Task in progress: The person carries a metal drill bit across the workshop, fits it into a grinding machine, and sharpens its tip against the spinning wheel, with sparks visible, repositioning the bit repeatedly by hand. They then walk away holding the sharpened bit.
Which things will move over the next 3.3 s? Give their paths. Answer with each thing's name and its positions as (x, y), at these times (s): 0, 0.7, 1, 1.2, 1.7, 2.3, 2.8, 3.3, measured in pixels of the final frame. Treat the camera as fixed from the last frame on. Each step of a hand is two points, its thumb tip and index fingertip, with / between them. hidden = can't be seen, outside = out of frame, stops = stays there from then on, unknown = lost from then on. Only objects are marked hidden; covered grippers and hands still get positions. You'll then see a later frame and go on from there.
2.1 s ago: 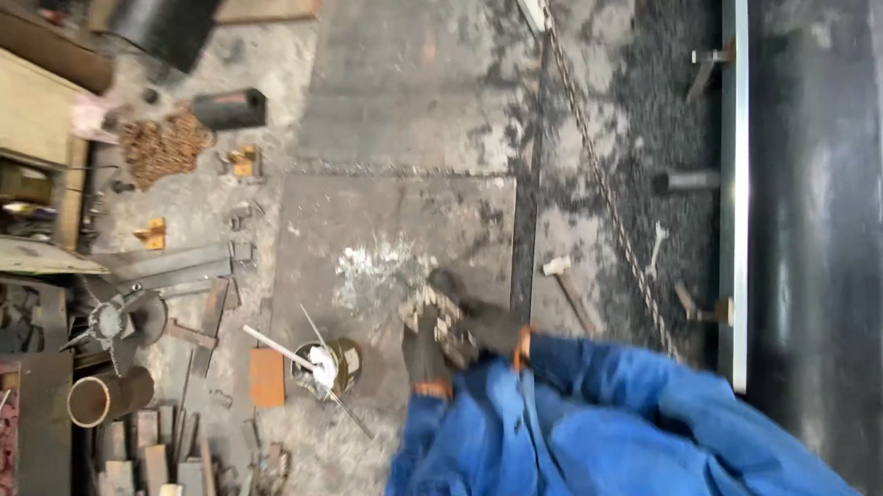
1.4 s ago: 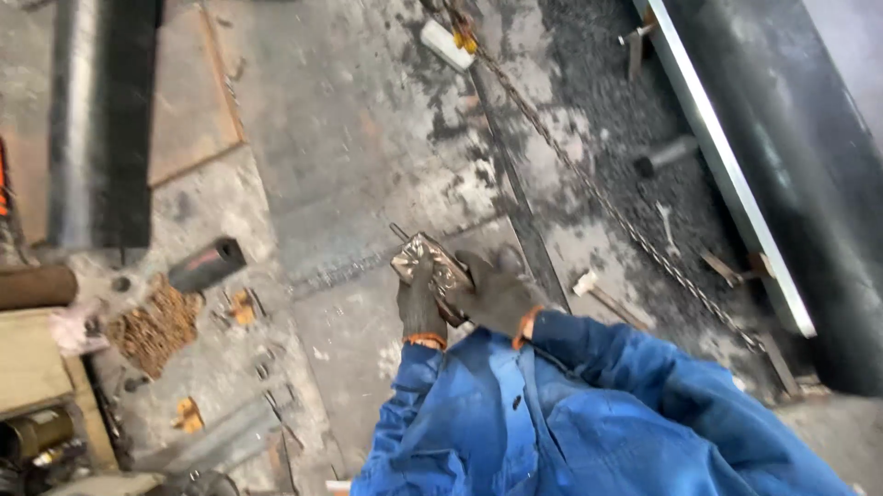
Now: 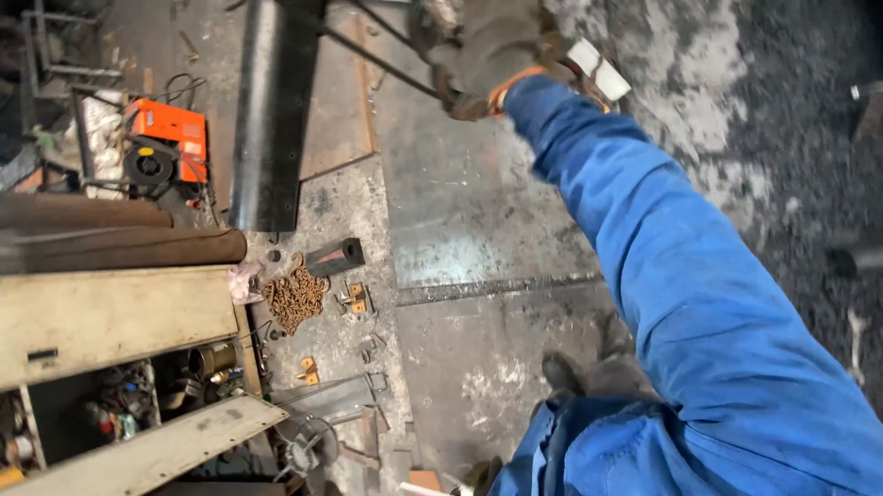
wooden-handled hammer: (737, 412) (737, 412) (737, 412) (737, 412) (737, 412) (769, 434) outside outside
right hand: (443, 44)/(468, 9) outside outside outside outside outside outside outside

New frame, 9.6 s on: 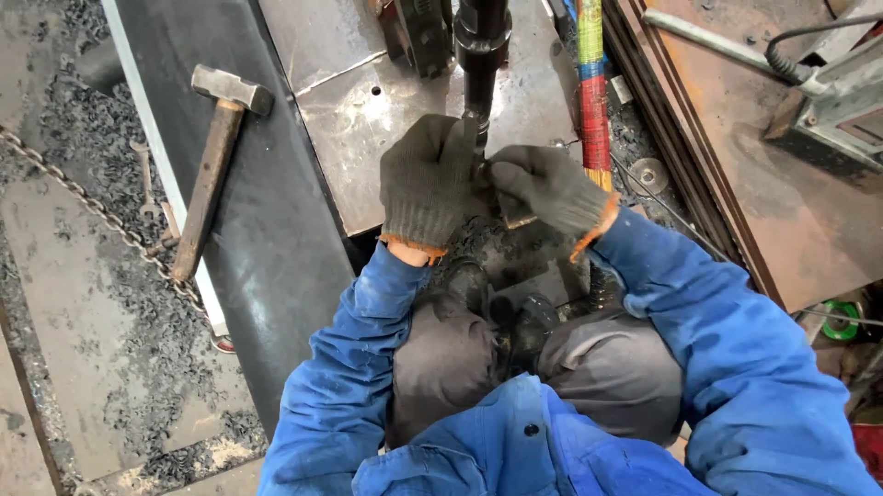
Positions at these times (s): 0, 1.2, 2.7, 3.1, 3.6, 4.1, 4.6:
L-shaped hex key: hidden (484, 161) (471, 128) (469, 122) (465, 121) (485, 149) (456, 160)
left hand: (466, 124)/(463, 137) (475, 136)/(485, 149) (466, 141)/(475, 145) (465, 130)/(486, 145) (467, 131)/(488, 138) (472, 125)/(501, 125) (444, 138)/(485, 128)
right hand: (492, 167)/(483, 168) (507, 182)/(504, 181) (492, 176)/(498, 189) (488, 175)/(498, 192) (489, 175)/(499, 181) (487, 174)/(508, 172) (466, 174)/(477, 156)

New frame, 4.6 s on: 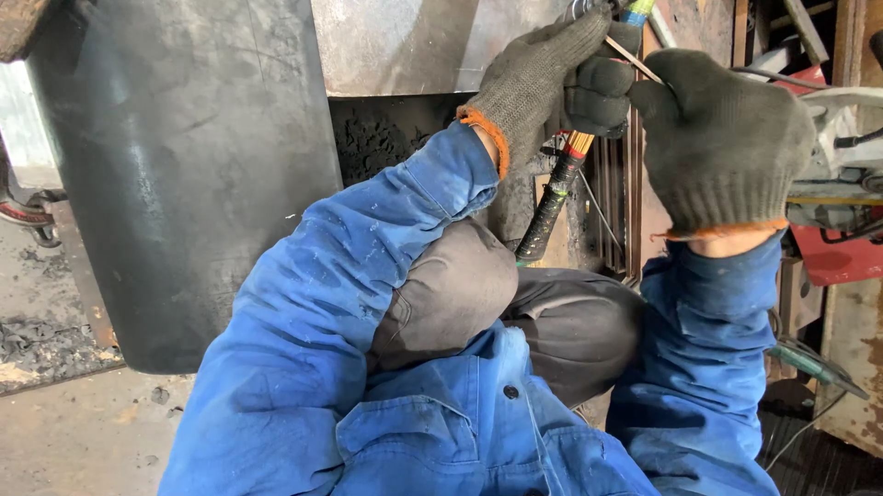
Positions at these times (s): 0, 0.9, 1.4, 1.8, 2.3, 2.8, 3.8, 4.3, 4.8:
L-shaped hex key: (632, 59) (604, 9) (569, 31) (572, 45) hidden hidden (602, 35) (602, 34) (591, 30)
metal drill bit: hidden (558, 35) (558, 35) (558, 35) (558, 35) (573, 25) (591, 18) stops
left hand: (583, 28)/(622, 38) outside outside (536, 25)/outside (559, 39)/(562, 19) (560, 57)/(554, 42) (610, 67)/(578, 63) (624, 60)/(603, 57) (604, 54)/(575, 53)
right hand: (639, 80)/(662, 65) (676, 25)/(677, 10) outside (474, 89)/(495, 70) (480, 138)/(504, 116) (510, 119)/(512, 100) (536, 110)/(545, 113) (564, 124)/(555, 116) (555, 111)/(550, 96)

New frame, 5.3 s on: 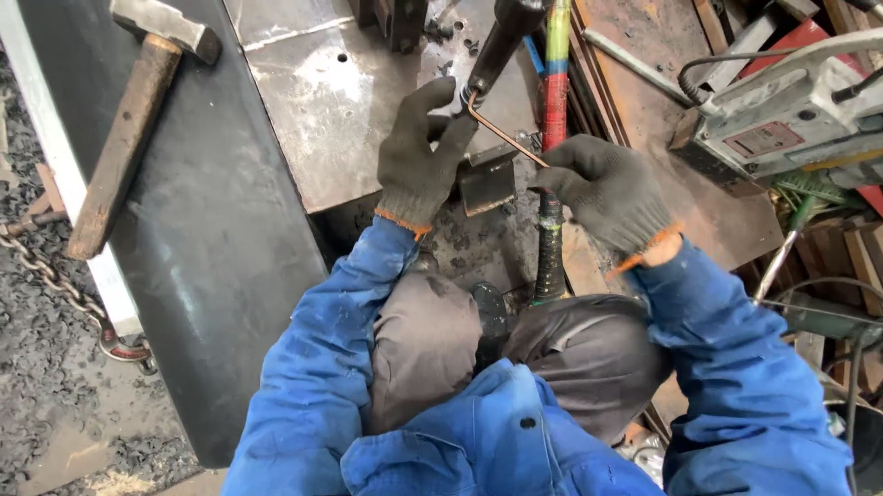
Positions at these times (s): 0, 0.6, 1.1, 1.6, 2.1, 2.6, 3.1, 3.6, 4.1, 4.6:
L-shaped hex key: (504, 135) (477, 116) (463, 106) (509, 125) (481, 109) (470, 116) (486, 90) (477, 89) (483, 80) (482, 76)
metal drill bit: (466, 102) (466, 118) (466, 128) (466, 128) (466, 128) (466, 128) (466, 128) (466, 128) hidden hidden
left hand: (469, 123)/(446, 88) (440, 123)/(431, 96) (395, 117)/(386, 91) (507, 114)/(501, 121) (499, 122)/(494, 138) (494, 125)/(486, 140) (507, 105)/(501, 119) (499, 102)/(498, 102) (513, 82)/(508, 91) (512, 80)/(506, 80)
right hand: (550, 178)/(553, 168) (383, 19)/outside (430, 157)/(429, 128) (542, 200)/(539, 186) outside outside outside outside outside (500, 9)/outside

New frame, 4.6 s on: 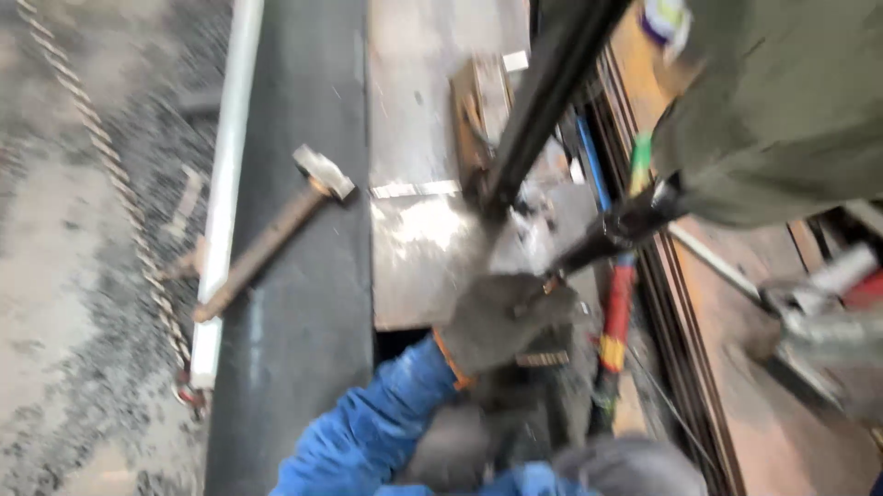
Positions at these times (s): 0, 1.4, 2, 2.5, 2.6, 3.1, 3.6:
metal drill bit: hidden hidden hidden hidden hidden (483, 241) (526, 262)
left hand: (564, 305)/(561, 298) (602, 282)/(623, 262) (579, 272)/(585, 253) (605, 253)/(605, 248) (617, 281)/(617, 274) (557, 362)/(558, 306) (605, 359)/(594, 336)
right hand: (570, 231)/(581, 192) (545, 168)/(556, 131) outside outside (802, 114)/outside (698, 124)/outside (732, 49)/outside

